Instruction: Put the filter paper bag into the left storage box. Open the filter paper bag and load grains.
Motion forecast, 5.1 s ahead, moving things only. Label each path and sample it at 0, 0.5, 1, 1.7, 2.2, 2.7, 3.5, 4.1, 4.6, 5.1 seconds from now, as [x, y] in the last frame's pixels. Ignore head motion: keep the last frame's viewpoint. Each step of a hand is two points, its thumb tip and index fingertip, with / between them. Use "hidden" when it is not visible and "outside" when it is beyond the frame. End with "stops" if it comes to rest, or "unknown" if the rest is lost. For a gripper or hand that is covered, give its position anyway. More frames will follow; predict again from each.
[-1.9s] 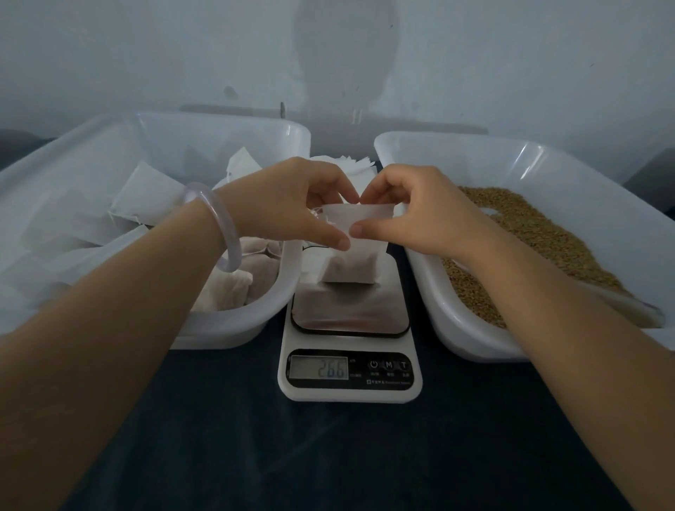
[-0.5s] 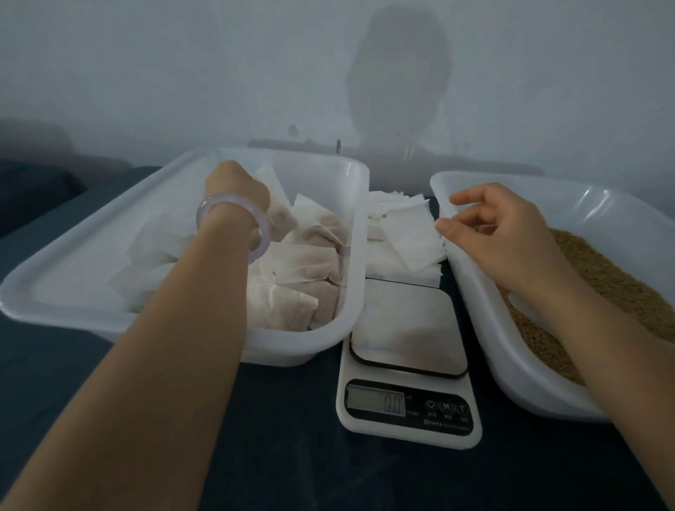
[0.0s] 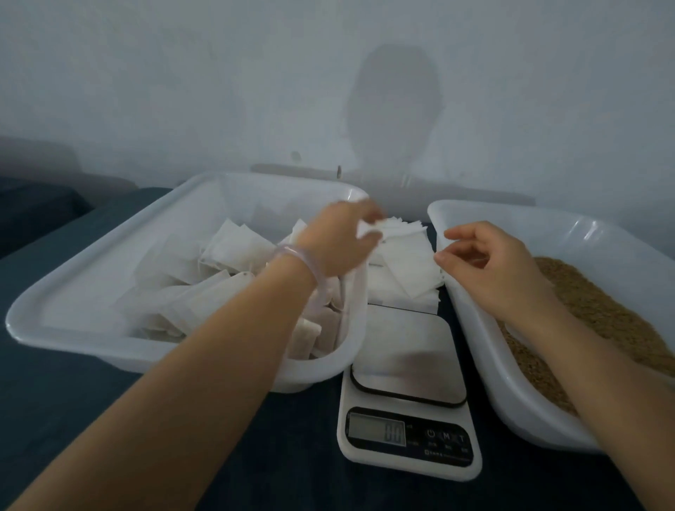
white filter paper bag: hidden hidden [408, 254] [454, 259] [440, 259] [425, 260] [425, 256] [424, 250] [432, 251] [431, 238]
left hand: [372, 226]/[378, 210] [361, 242]/[380, 233] [378, 239]/[382, 230] [423, 250]/[446, 243] [438, 247]/[417, 258] [425, 252]/[416, 258] [421, 246]/[410, 245] [420, 240]/[408, 240] [426, 249]/[419, 239] [405, 255]/[405, 218]
right hand: [434, 252]/[439, 232] [402, 266]/[406, 269] [407, 236]/[409, 241] [468, 217]/[444, 246] [448, 256]/[444, 246] [442, 260]/[456, 246] [452, 259]/[456, 254] [451, 248]/[437, 247] [455, 242]/[437, 256] [457, 256]/[450, 222]

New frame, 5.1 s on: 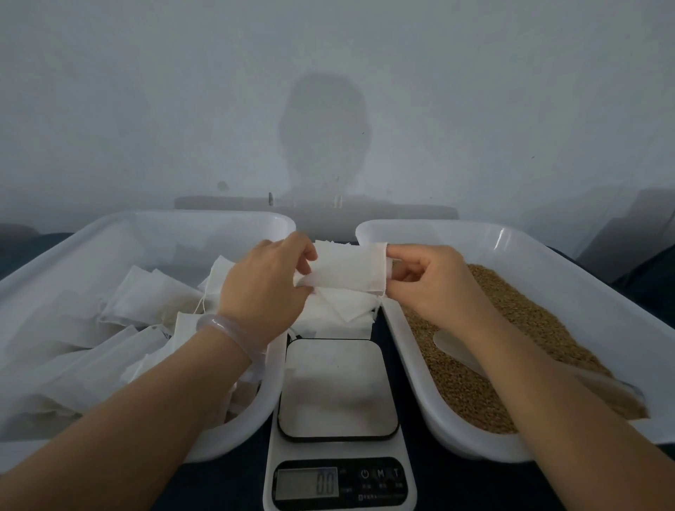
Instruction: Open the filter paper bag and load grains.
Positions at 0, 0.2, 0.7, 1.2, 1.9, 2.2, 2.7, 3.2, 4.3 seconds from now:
white filter paper bag: [346, 268] [351, 295] [349, 299] [347, 295] [346, 292] [348, 286] stops
clear plastic scoop: [472, 355] [472, 355] [472, 355] [472, 355] [472, 355] [472, 355] [522, 306] [512, 270] [433, 280]
left hand: [324, 286]/[319, 249] [372, 342]/[361, 241] [363, 314]/[355, 282] [331, 308]/[351, 256] [358, 312]/[344, 280] [376, 316]/[345, 270] [378, 314]/[346, 279] [380, 317]/[350, 281] [373, 314]/[345, 282]
right hand: [371, 284]/[360, 251] [361, 306]/[341, 273] [356, 301]/[354, 318] [356, 306]/[347, 298] [353, 301]/[344, 291] [510, 334]/[494, 308] [553, 342]/[563, 326] [529, 294]/[528, 294] [449, 303]/[453, 303]

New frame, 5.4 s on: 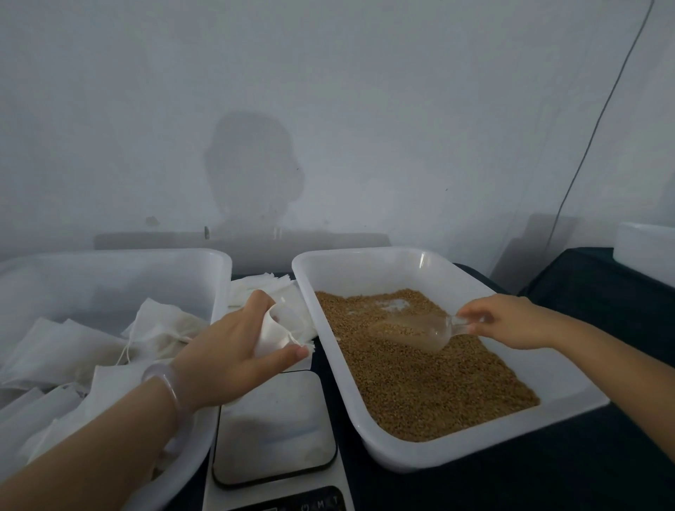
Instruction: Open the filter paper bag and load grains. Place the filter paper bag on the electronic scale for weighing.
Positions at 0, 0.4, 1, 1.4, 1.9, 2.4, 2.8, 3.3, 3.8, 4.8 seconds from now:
white filter paper bag: [282, 331] [310, 318] [387, 323] [384, 324] [385, 325] [389, 331] [391, 335] [386, 337] [371, 315] [273, 374]
clear plastic scoop: [420, 330] [436, 325] [488, 299] [478, 325] [481, 309] [458, 302] [445, 297] [454, 286] [432, 368] [477, 400]
left hand: [300, 352]/[277, 321] [353, 340]/[320, 306] [420, 329]/[379, 308] [417, 328]/[374, 312] [417, 330]/[375, 313] [427, 340]/[379, 314] [426, 341]/[377, 323] [407, 320]/[376, 322] [384, 279]/[388, 291] [267, 368]/[265, 352]
right hand: [463, 322]/[453, 310] [482, 323]/[469, 309] [540, 303]/[518, 285] [534, 315]/[514, 299] [539, 315]/[519, 297] [512, 286]/[486, 270] [488, 253]/[461, 242] [507, 269]/[488, 256] [439, 366]/[429, 339] [276, 375]/[290, 362]

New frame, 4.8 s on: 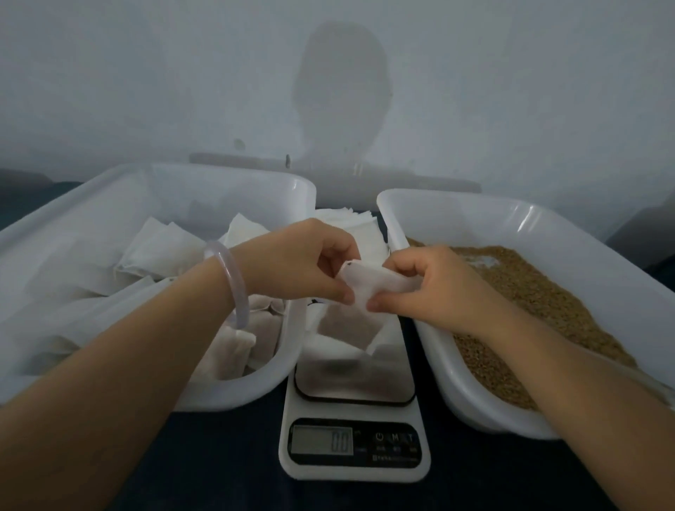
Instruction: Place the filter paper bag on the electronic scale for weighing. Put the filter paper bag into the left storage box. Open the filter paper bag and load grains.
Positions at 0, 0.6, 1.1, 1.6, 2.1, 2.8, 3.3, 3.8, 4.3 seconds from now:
white filter paper bag: [361, 306] [360, 313] [360, 315] [359, 315] [360, 315] [358, 315] [339, 234] [263, 243] [224, 243]
left hand: [354, 298]/[354, 282] [360, 300]/[347, 298] [362, 328]/[358, 295] [363, 328]/[354, 298] [363, 328]/[354, 300] [365, 327]/[356, 298] [327, 226]/[303, 240] [250, 245]/[243, 252] [302, 208]/[296, 198]
right hand: [364, 307]/[379, 297] [360, 307]/[371, 300] [356, 323]/[360, 289] [355, 323]/[360, 289] [356, 321]/[359, 291] [358, 318]/[366, 299] [374, 258]/[375, 252] [378, 262]/[375, 257] [380, 259]/[375, 257]

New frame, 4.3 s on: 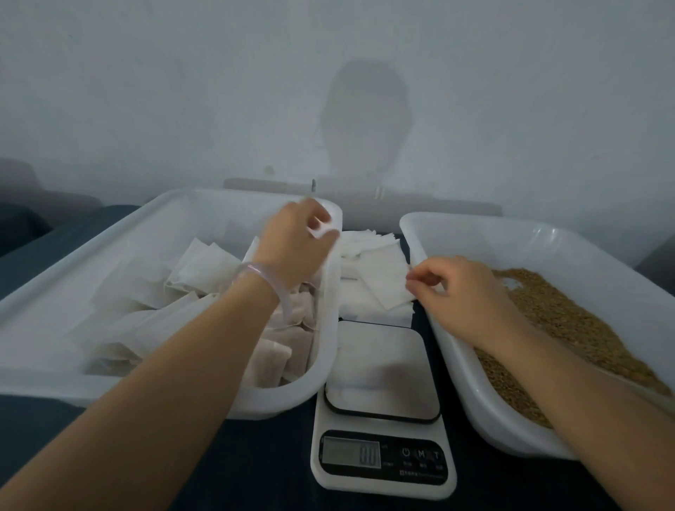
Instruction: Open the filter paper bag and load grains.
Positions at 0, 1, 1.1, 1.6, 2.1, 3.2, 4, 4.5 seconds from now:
white filter paper bag: hidden hidden hidden [398, 243] [393, 277] [397, 265] [405, 266] [403, 263]
left hand: [333, 230]/[327, 221] [354, 245]/[350, 237] [356, 246]/[352, 239] [368, 246]/[359, 240] [392, 244]/[392, 258] [410, 257]/[367, 284] [379, 271]/[377, 268] [407, 313]/[401, 229]
right hand: [405, 278]/[401, 276] [374, 251]/[372, 242] [380, 251]/[378, 242] [399, 228]/[412, 230] [407, 277]/[416, 253] [416, 263]/[422, 248] [409, 275]/[398, 272] [409, 278]/[404, 260]

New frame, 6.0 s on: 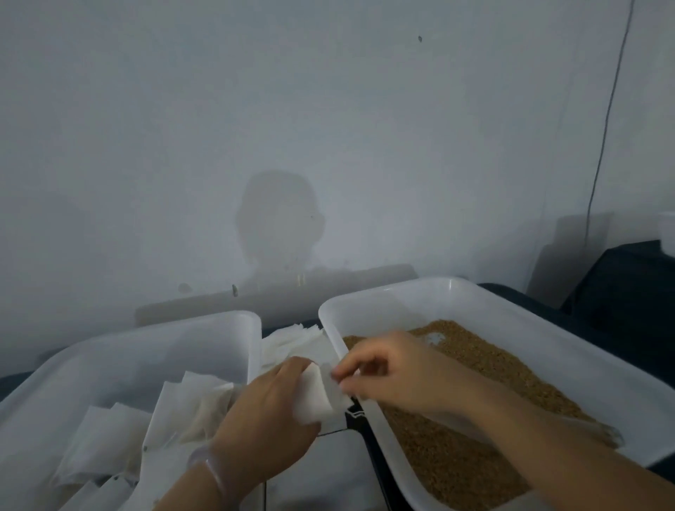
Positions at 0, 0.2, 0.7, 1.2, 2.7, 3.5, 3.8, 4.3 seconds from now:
white filter paper bag: [317, 395] [308, 378] [312, 389] stops
clear plastic scoop: [469, 427] [469, 427] [461, 380] [447, 414] [437, 392] [469, 401] [474, 398] [468, 400]
left hand: [318, 403]/[324, 379] [319, 397]/[296, 387] [328, 402]/[305, 395] stops
right hand: [339, 381]/[330, 386] [464, 387]/[456, 363] [491, 375]/[491, 365] [491, 418]/[472, 399] [484, 381]/[470, 371] [524, 378]/[501, 370] stops

